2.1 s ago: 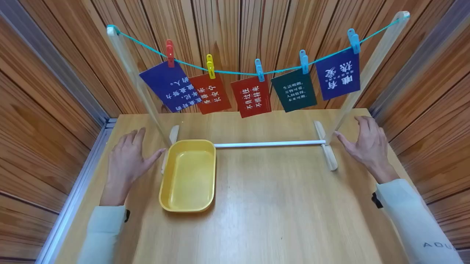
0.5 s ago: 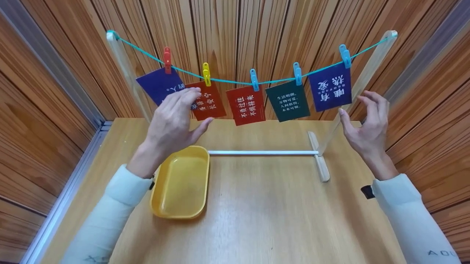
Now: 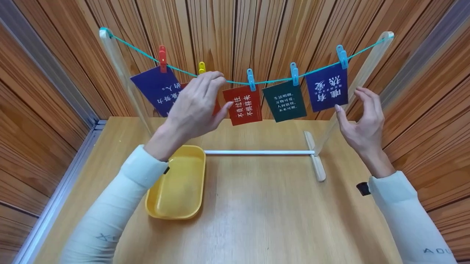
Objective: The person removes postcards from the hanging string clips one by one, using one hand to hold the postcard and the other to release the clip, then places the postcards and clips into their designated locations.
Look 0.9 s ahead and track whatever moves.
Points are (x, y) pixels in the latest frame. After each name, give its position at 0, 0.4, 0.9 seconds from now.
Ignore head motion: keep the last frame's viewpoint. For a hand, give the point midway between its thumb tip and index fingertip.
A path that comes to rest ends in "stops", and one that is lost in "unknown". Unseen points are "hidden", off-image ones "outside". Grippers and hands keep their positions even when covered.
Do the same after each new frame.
left hand: (232, 91) (249, 82) (282, 67)

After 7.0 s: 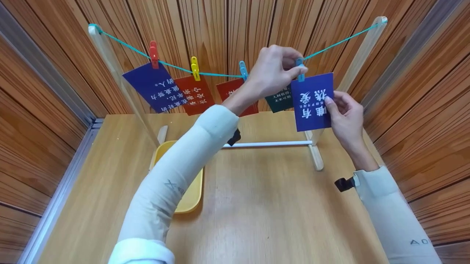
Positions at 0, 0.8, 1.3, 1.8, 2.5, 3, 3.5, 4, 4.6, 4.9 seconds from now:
blue postcard with four large white characters: (313, 102) (298, 115) (286, 127) (278, 134) (259, 156) (251, 166) (247, 171) (240, 177) (235, 181) (231, 180)
light blue clothespin: (300, 70) (286, 81) (273, 91) (253, 104) (225, 122) (212, 139) (197, 149) (188, 158) (186, 155) hidden
left hand: (310, 67) (293, 76) (280, 90) (261, 103) (233, 124) (219, 142) (205, 152) (194, 158) (189, 155) (188, 154)
right hand: (330, 96) (314, 109) (301, 120) (291, 128) (272, 151) (263, 161) (258, 167) (252, 173) (246, 175) (242, 174)

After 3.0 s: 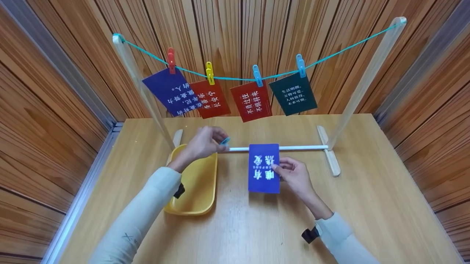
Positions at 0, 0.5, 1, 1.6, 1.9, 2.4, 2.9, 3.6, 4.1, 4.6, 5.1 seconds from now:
blue postcard with four large white characters: (264, 169) (260, 174) (254, 180) (248, 183) (245, 183) stops
light blue clothespin: (225, 142) (211, 152) (202, 160) (201, 157) hidden hidden hidden hidden hidden hidden hidden
left hand: (232, 145) (219, 155) (208, 161) (203, 157) (202, 157) (203, 158) (201, 160) (202, 159) (204, 159) (206, 158) (207, 155)
right hand: (276, 164) (272, 170) (265, 176) (259, 178) (256, 177) (257, 183) (256, 182) stops

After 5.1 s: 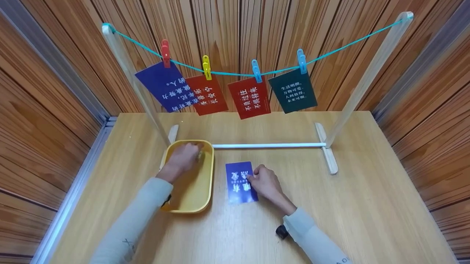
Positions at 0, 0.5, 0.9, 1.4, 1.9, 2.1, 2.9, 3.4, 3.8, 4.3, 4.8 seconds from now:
left hand: (203, 152) (207, 155) (207, 157) (212, 155) (223, 155) (229, 155) (240, 139) (244, 131) (253, 124) (265, 113) (276, 101)
right hand: (254, 176) (258, 176) (262, 174) (263, 169) (267, 165) (270, 164) (282, 152) (296, 145) (303, 138) (310, 124) (317, 115)

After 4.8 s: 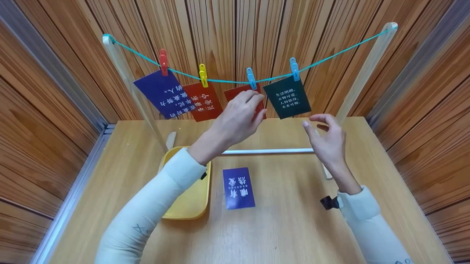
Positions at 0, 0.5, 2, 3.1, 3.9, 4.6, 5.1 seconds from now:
light blue clothespin: (295, 69) (295, 69) (295, 69) (295, 67) (297, 69) (296, 64) (293, 56)
left hand: (270, 107) (280, 96) (300, 65) (306, 67) (308, 66) (307, 58) (303, 51)
right hand: (311, 120) (314, 110) (299, 94) (296, 92) (297, 92) (293, 93) (292, 93)

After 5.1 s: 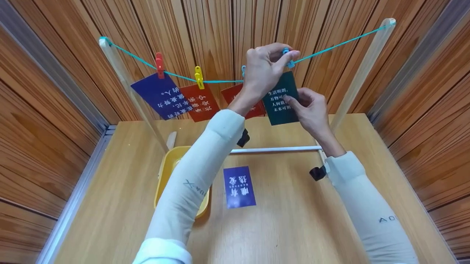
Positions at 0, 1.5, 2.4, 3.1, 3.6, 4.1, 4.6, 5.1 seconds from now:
dark green postcard: (281, 99) (282, 108) (279, 116) (274, 125) (272, 131) (266, 137) (260, 145) (255, 152)
light blue clothespin: (289, 58) (274, 73) (269, 85) (260, 96) (247, 112) (242, 123) (232, 130) (220, 134)
left hand: (300, 53) (285, 70) (282, 89) (272, 99) (258, 114) (252, 125) (243, 134) (228, 136)
right hand: (290, 94) (292, 105) (288, 113) (283, 121) (280, 126) (272, 133) (267, 140) (261, 147)

